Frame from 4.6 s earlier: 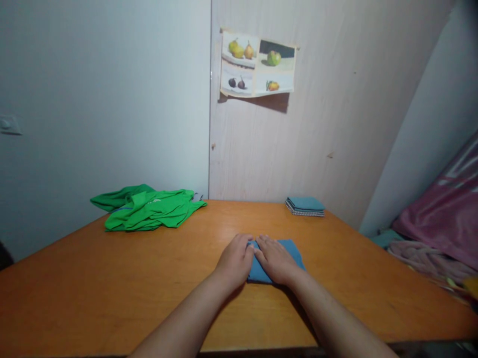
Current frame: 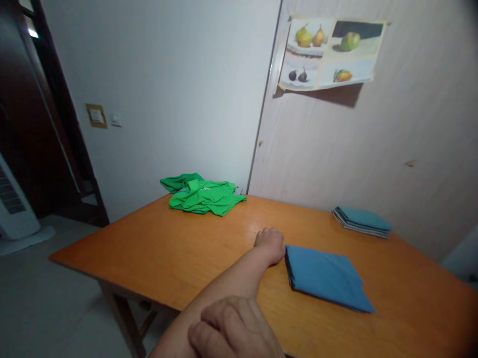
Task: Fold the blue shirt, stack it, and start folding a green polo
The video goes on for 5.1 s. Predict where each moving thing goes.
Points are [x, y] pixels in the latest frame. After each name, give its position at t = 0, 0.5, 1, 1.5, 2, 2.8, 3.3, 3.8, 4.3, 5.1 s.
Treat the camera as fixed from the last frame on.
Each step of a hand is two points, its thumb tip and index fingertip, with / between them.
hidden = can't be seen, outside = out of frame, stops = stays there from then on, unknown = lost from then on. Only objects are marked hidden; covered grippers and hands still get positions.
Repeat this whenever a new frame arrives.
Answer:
left hand: [283, 244]/[281, 243] [285, 245]/[282, 244] [286, 245]/[282, 244] [284, 243]/[283, 246] [286, 240]/[287, 243] [284, 242]/[287, 244] [289, 253]/[289, 248] [292, 250]/[293, 244] [290, 244]/[291, 246] [289, 235]/[292, 233]

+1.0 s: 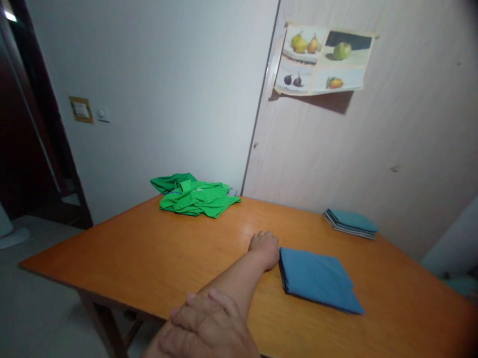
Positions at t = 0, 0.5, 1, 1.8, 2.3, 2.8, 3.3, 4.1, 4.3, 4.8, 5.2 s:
blue shirt: [317, 277] [317, 277] [317, 277] [317, 274] [315, 273] [315, 272] [316, 272] [311, 272] [312, 273] [307, 273] [302, 274]
left hand: [279, 247]/[276, 246] [278, 245]/[277, 249] [280, 242]/[281, 245] [277, 244]/[281, 246] [282, 255]/[282, 250] [286, 252]/[287, 246] [283, 246]/[285, 248] [283, 237]/[286, 235] [305, 247]/[303, 244] [314, 274]/[306, 252] [314, 277]/[308, 257]
right hand: outside/[167, 344] [245, 277]/[245, 252] [321, 268]/[314, 259] [294, 289]/[294, 258] [309, 282]/[303, 259] [309, 284]/[305, 261] [313, 285]/[300, 259] [305, 278]/[304, 258] [325, 260]/[321, 250] [310, 263]/[314, 252] [310, 265]/[308, 252]

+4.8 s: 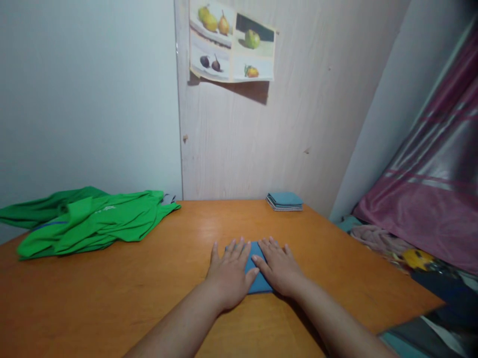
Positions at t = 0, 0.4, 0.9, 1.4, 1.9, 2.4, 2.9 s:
left hand: [258, 270]/[251, 247] [258, 272]/[253, 251] [257, 272]/[252, 251] [260, 287]/[258, 275] [246, 280]/[250, 279] [244, 282]/[251, 279] [244, 275]/[249, 272]
right hand: [255, 258]/[259, 243] [254, 261]/[253, 245] [254, 260]/[254, 245] [310, 267]/[304, 269] [277, 290]/[273, 297] [273, 300]/[270, 305] [265, 264]/[257, 260]

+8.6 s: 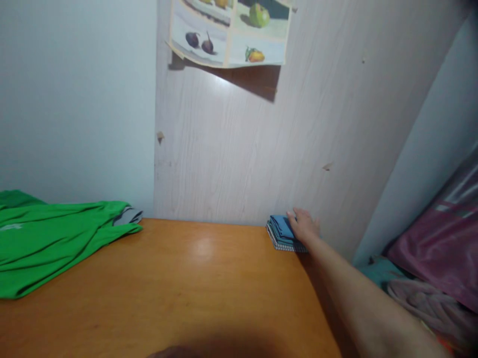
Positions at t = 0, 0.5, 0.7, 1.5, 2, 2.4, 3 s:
blue shirt: [288, 225] [297, 230] stops
right hand: [288, 215]/[292, 211] [275, 256]/[270, 248] [276, 265]/[272, 267] outside [253, 340]/outside [256, 336]/outside [249, 328]/[254, 344]

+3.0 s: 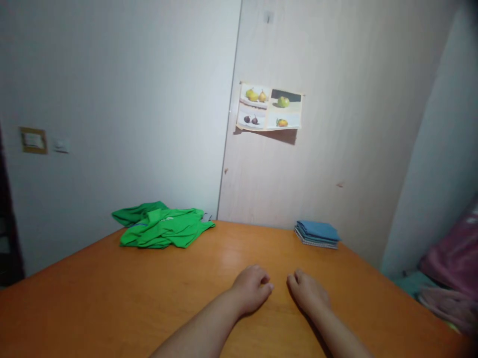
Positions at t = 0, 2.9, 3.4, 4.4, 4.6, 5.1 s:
bright green polo shirt: [166, 229] [180, 233] [210, 244] [248, 289] [245, 289] [243, 283]
left hand: [270, 288]/[269, 287] [188, 235]/[182, 231] [255, 261]/[255, 257] [259, 298]/[271, 290] [254, 288]/[264, 286] [254, 285]/[259, 286]

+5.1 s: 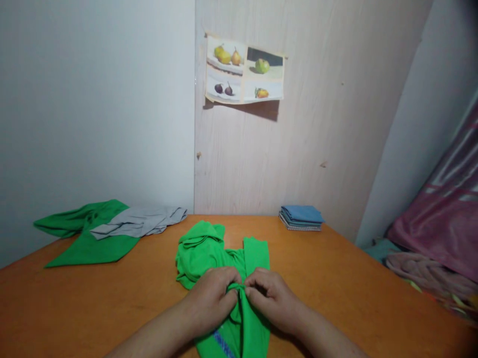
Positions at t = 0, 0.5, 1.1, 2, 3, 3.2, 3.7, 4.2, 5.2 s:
bright green polo shirt: [226, 284] [226, 281] [226, 281] [228, 290] [228, 291] [229, 290] [228, 291] [228, 293] [227, 296]
left hand: [234, 294]/[240, 293] [239, 295]/[239, 294] [233, 300]/[233, 303] [238, 303]/[240, 301] [240, 303]/[235, 307] [240, 305]/[235, 307] [236, 302]/[242, 299] [240, 300]/[241, 300] [216, 271]/[205, 278]
right hand: [249, 293]/[245, 295] [249, 295]/[248, 300] [248, 301]/[250, 305] [246, 293]/[253, 303] [249, 300]/[251, 307] [250, 300]/[252, 308] [247, 298]/[251, 308] [248, 296]/[252, 306] [244, 312]/[242, 311]

